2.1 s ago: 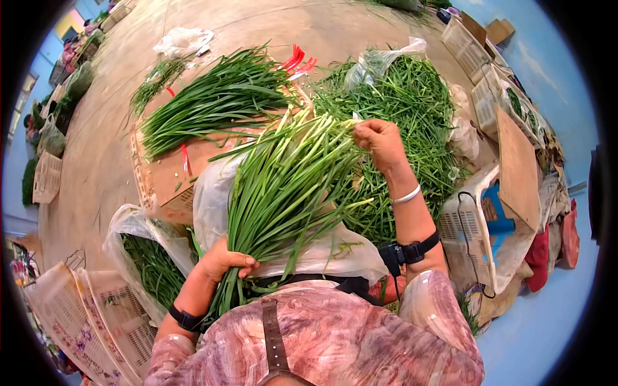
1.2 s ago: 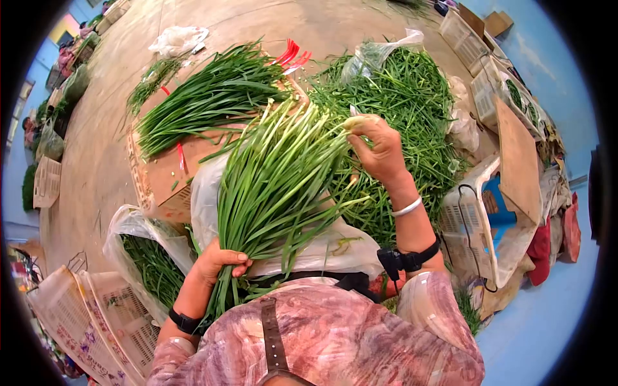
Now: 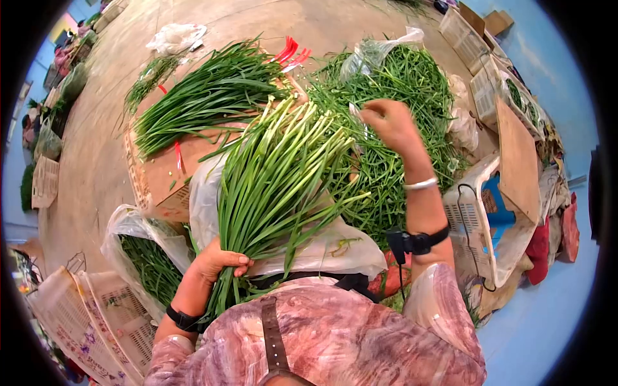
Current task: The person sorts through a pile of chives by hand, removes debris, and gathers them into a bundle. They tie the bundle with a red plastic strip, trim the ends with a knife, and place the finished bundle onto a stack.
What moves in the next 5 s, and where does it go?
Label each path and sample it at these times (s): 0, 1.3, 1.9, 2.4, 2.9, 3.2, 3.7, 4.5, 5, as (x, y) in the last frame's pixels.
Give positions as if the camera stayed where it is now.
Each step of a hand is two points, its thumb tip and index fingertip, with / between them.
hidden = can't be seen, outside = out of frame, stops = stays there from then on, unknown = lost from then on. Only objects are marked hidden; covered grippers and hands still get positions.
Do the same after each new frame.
left hand: (246, 260)/(253, 246) (252, 260)/(254, 238) (256, 259)/(256, 237) (251, 260)/(257, 238) (255, 260)/(258, 237) (257, 259)/(260, 237) (235, 259)/(238, 239) (209, 224)/(211, 194) (214, 222)/(213, 192)
right hand: (360, 112)/(366, 105) (312, 134)/(317, 117) (297, 152)/(295, 141) (310, 139)/(318, 138) (380, 89)/(383, 91) (386, 99)/(401, 96) (342, 115)/(337, 107) (353, 130)/(350, 129) (323, 150)/(324, 147)

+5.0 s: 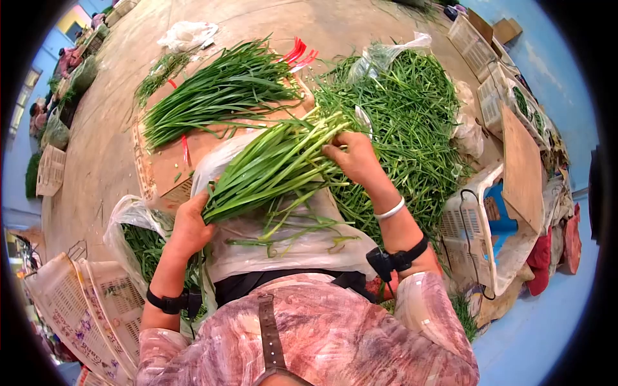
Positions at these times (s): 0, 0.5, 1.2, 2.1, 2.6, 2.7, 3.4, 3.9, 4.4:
bunch of chives: (267, 169) (266, 166) (258, 160) (259, 163) (258, 156) (256, 154) (252, 151) stops
left hand: (215, 213)/(216, 184) (216, 213)/(218, 186) (204, 203)/(205, 162) (200, 201)/(208, 168) (202, 201)/(204, 166) stops
right hand: (325, 147)/(327, 145) (366, 128)/(379, 119) (352, 141)/(353, 122) (343, 133)/(340, 130) (348, 145)/(348, 139) (323, 139)/(321, 141) (329, 222)/(329, 222) (299, 167)/(310, 148) (284, 163)/(289, 160)

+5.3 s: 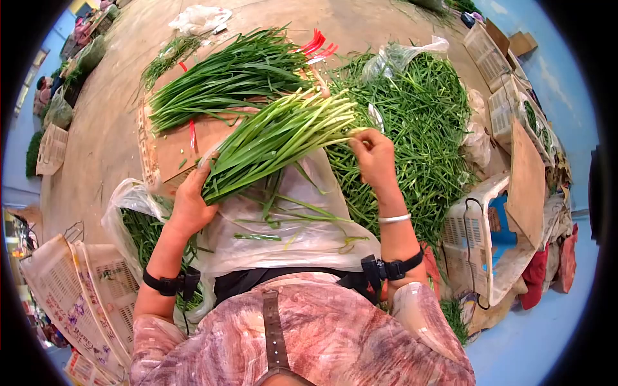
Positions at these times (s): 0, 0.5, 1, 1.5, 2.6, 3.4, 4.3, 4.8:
bunch of chives: (268, 144) (273, 157) (268, 175) (270, 172) (265, 171) (259, 172) (271, 175) (269, 175)
left hand: (213, 197)/(212, 154) (210, 196)/(226, 164) (204, 196)/(215, 164) (209, 194)/(218, 164) (206, 199)/(212, 158) (199, 198)/(206, 160) (211, 198)/(219, 165) (215, 197)/(222, 169)
right hand: (350, 138)/(352, 136) (403, 141)/(404, 132) (345, 200)/(336, 181) (350, 184)/(337, 177) (354, 159)/(349, 155) (306, 161)/(322, 157) (346, 146)/(341, 128) (334, 192)/(332, 179)

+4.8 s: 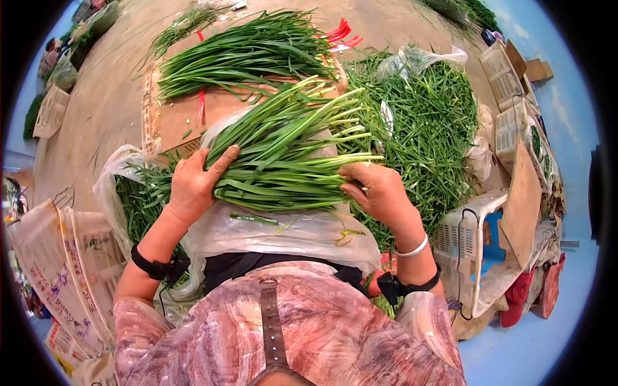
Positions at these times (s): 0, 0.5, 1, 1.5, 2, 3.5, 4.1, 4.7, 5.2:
bunch of chives: (282, 156) (282, 155) (282, 156) (280, 163) (277, 171) (278, 169) (280, 172) (272, 174) (271, 174)
right hand: (346, 182)/(346, 169) (341, 128)/(348, 123) (376, 92)/(379, 81) (372, 105)/(379, 91) (382, 120)/(378, 124) (328, 117)/(334, 119) (396, 117)/(402, 120) (347, 110)/(344, 103) (410, 160)/(417, 156)

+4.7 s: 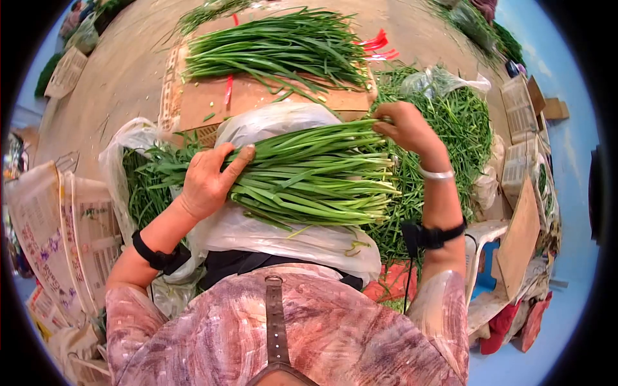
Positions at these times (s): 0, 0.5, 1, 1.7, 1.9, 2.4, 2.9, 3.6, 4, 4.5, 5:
bunch of chives: (299, 174) (297, 174) (271, 182) (281, 178) (289, 174) (293, 171) (285, 164) (294, 165) (304, 162) (290, 170) (280, 165)
left hand: (231, 167)/(253, 144) (227, 165)/(246, 138) (217, 167)/(237, 130) (213, 170)/(236, 131) (216, 171)/(240, 134) (222, 178)/(238, 147) (235, 180)/(239, 151) (240, 189)/(248, 148) (241, 200)/(253, 171) (251, 226)/(262, 205) (247, 226)/(266, 209)
right hand: (379, 123)/(377, 115) (425, 180)/(432, 177) (307, 155)/(302, 150) (390, 113)/(384, 107) (369, 126)/(360, 119) (320, 106)/(310, 72) (312, 201)/(321, 195) (384, 159)/(382, 163) (419, 91)/(425, 72) (350, 226)/(346, 220) (437, 158)/(442, 146)

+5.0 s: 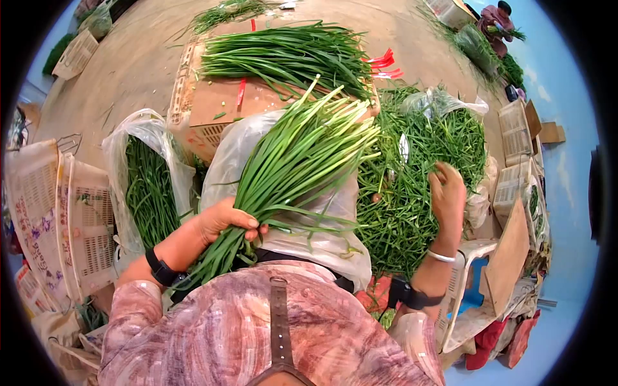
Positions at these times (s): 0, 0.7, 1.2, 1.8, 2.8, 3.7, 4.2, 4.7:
bunch of chives: (288, 166) (291, 169) (293, 171) (290, 173) (303, 169) (306, 167) stops
left hand: (252, 220)/(270, 208) (261, 240)/(278, 213) (266, 234)/(282, 214) (258, 204)/(285, 216) (264, 237)/(288, 220) (257, 230)/(270, 214) (258, 229)/(270, 214) (256, 225)/(273, 215)
right hand: (432, 172)/(438, 161) (333, 146)/(335, 147) (418, 161)/(418, 156) (326, 140)/(335, 137) (411, 178)/(417, 175) (395, 161)/(396, 156) (425, 165)/(425, 158) (375, 162)/(372, 146)

